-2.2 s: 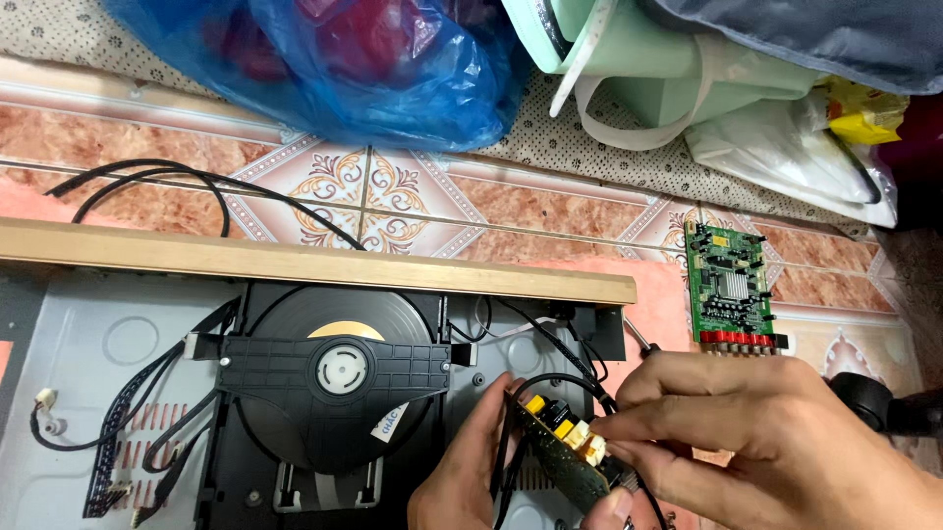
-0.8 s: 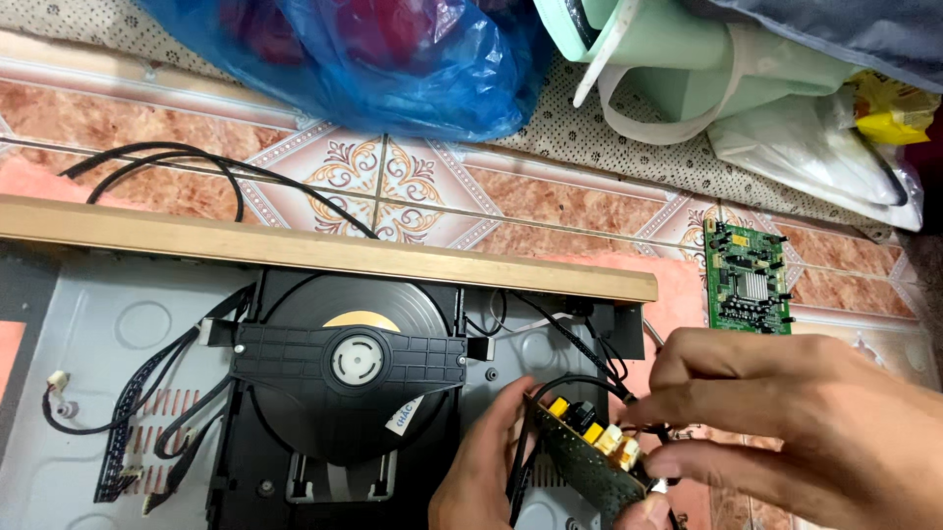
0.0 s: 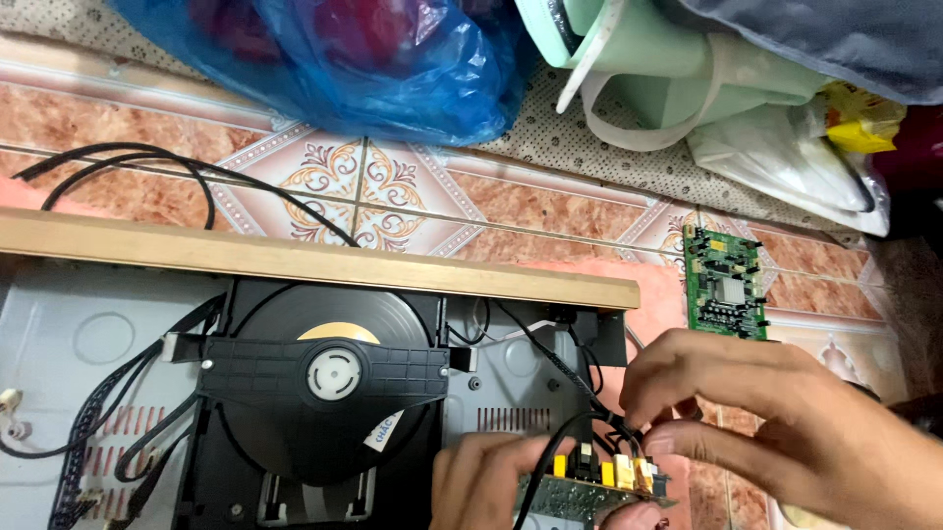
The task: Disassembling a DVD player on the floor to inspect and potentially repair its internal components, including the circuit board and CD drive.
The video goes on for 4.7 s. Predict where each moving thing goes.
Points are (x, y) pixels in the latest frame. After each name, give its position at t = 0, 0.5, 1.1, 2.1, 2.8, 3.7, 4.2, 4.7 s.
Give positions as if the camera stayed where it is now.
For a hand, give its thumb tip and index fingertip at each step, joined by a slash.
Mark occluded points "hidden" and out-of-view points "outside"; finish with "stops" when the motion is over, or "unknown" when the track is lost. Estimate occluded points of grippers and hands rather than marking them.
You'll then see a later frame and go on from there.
power supply circuit board with yellow components: (592, 486) (609, 479) (653, 475) (664, 475) (675, 469) (670, 481) (656, 484) (658, 483)
black cables with white connectors: (567, 424) (579, 407) (554, 396) hidden hidden (578, 417) stops
left hand: (656, 490)/(565, 450) (578, 479)/(574, 419) (529, 472)/(543, 391) (632, 456)/(690, 430) (661, 469)/(679, 449) (679, 477)/(673, 468) (662, 477)/(659, 469) (669, 480)/(659, 464)

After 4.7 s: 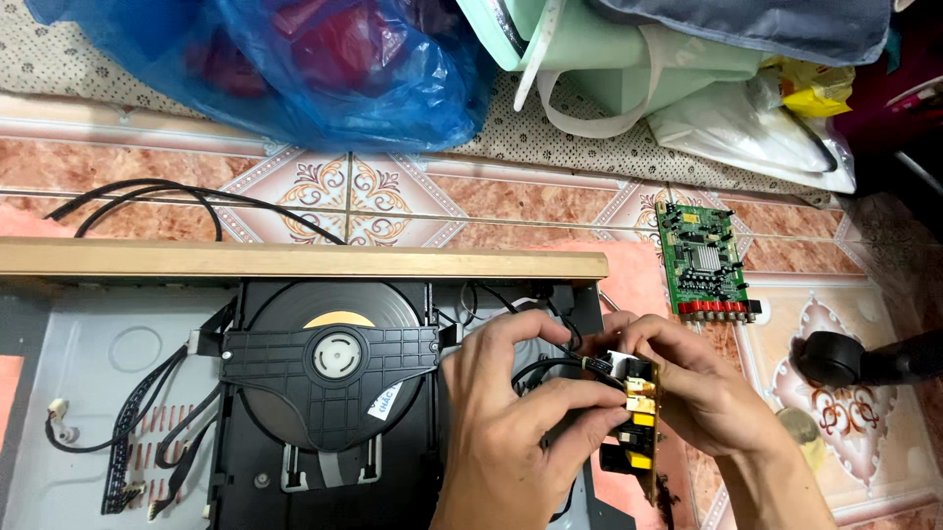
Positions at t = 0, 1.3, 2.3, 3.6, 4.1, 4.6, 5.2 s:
left hand: (625, 404)/(615, 392) (613, 399)/(613, 373) (605, 408)/(608, 384) (601, 408)/(607, 378) (610, 401)/(604, 397) (614, 403)/(608, 401) (618, 408)/(595, 400)
right hand: (637, 359)/(626, 361) (643, 416)/(602, 371) (634, 429)/(589, 378) (641, 439)/(598, 343) (642, 433)/(578, 359) (639, 430)/(578, 366) (644, 425)/(597, 379)

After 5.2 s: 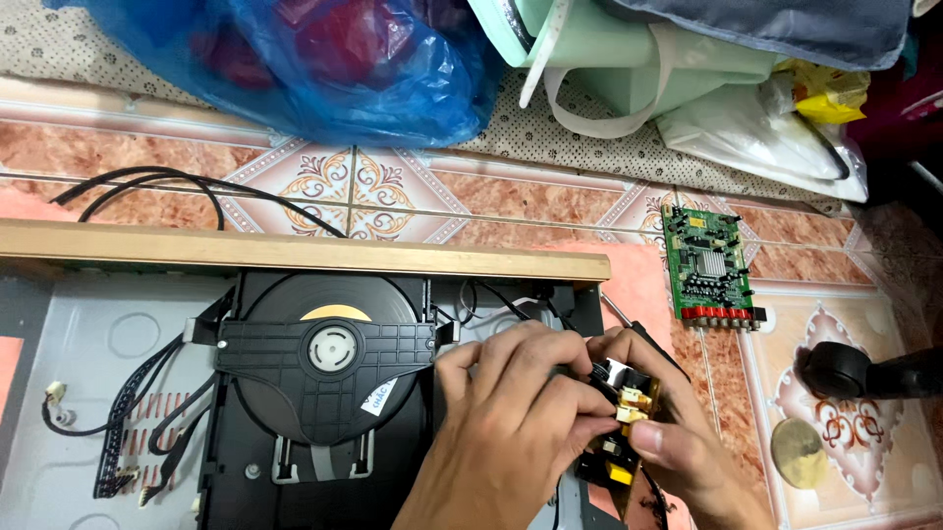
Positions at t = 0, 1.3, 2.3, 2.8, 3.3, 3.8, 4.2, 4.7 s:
power supply circuit board with yellow components: (622, 433) (617, 432) (616, 438) (607, 441) (634, 447) (682, 426) (854, 446) (839, 467)
black cables with white connectors: hidden (539, 425) hidden hidden (512, 348) (515, 364) (533, 410) (546, 457)
left hand: (616, 414)/(593, 405) (571, 390)/(539, 415) (601, 398)/(613, 390) (602, 402)/(606, 401) (548, 364)/(551, 343) (527, 410)/(555, 353) (531, 417)/(553, 400) outside
right hand: (642, 431)/(597, 384) (644, 431)/(599, 373) (630, 430)/(584, 384) (617, 431)/(587, 397) (666, 440)/(604, 397) (725, 417)/(645, 361) outside/(797, 347) outside/(828, 364)

